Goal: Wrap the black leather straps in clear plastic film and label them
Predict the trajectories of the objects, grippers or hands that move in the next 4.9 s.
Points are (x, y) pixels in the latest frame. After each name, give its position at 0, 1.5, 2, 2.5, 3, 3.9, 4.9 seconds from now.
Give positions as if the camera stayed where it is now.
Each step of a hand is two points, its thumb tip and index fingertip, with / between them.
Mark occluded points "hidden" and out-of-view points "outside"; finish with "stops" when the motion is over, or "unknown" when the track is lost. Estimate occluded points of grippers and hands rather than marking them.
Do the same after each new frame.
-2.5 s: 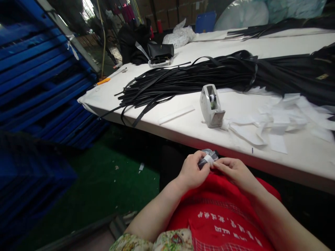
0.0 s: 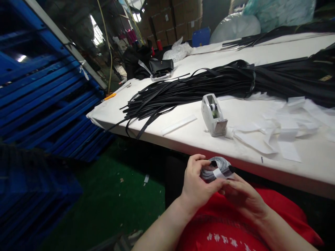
coiled film-wrapped strap with white label: (217, 169) outside hidden hidden hidden hidden hidden
clear plastic film sleeve: hidden hidden hidden hidden hidden (276, 147) (260, 155)
left hand: (225, 181)/(213, 165) (271, 149)/(265, 134) (217, 143)/(204, 130) (209, 133)/(200, 121) (218, 147)/(221, 143) (267, 157)/(266, 154) (255, 153)/(251, 162)
right hand: (225, 180)/(218, 173) outside (273, 161)/(271, 154) (285, 154)/(283, 152) (265, 141)/(270, 139) (290, 140)/(282, 144) (290, 138)/(263, 136)

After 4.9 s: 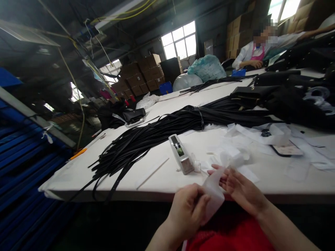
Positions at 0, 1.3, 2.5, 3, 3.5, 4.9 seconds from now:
clear plastic film sleeve: (214, 192) outside (202, 214) hidden hidden (185, 215)
left hand: (204, 195)/(206, 205) outside unknown
right hand: (229, 167)/(216, 168) (225, 144)/(225, 145) (203, 194)/(195, 195) unknown

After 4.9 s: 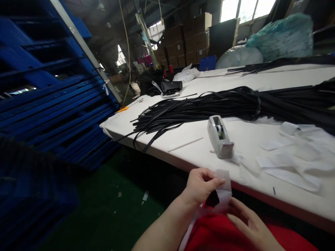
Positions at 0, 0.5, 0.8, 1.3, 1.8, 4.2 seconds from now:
clear plastic film sleeve: (222, 190) (225, 199) (213, 182) (205, 152) (203, 152) (196, 212)
black leather strap: hidden hidden hidden hidden (237, 120) (301, 207)
left hand: (228, 181)/(218, 184) (235, 190)/(228, 191) (220, 172)/(213, 175) (204, 154)/(203, 157) (203, 153)/(202, 157) outside
right hand: (225, 214)/(216, 201) (226, 207)/(218, 208) unknown

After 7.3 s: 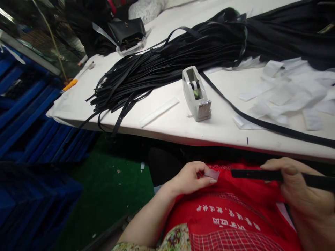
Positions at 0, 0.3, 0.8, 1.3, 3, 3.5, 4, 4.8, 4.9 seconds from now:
clear plastic film sleeve: (211, 174) (213, 184) (214, 191) (204, 182) (169, 181) (191, 174) (218, 165) (229, 174) (229, 178)
black leather strap: hidden (297, 188) (299, 194) (295, 158) (252, 108) (301, 131) outside (332, 145) outside
left hand: (218, 182)/(211, 181) (221, 194)/(215, 190) (219, 202)/(215, 197) (208, 175)/(201, 186) (244, 208)/(239, 214) unknown

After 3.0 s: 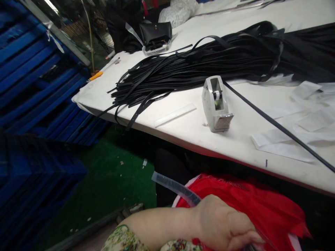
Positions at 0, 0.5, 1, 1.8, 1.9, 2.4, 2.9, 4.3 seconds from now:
clear plastic film sleeve: (177, 187) (202, 185) (235, 183) (243, 194) (243, 199) (270, 182) (288, 166) hidden
black leather strap: (283, 130) outside outside outside outside outside outside hidden

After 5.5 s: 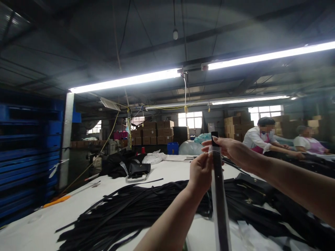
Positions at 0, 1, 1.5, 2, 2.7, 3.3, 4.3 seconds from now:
clear plastic film sleeve: (220, 199) (266, 209) outside outside outside outside outside
black leather strap: (220, 195) (266, 209) outside outside outside outside outside
left hand: (215, 153)/(220, 160) outside outside outside outside outside outside

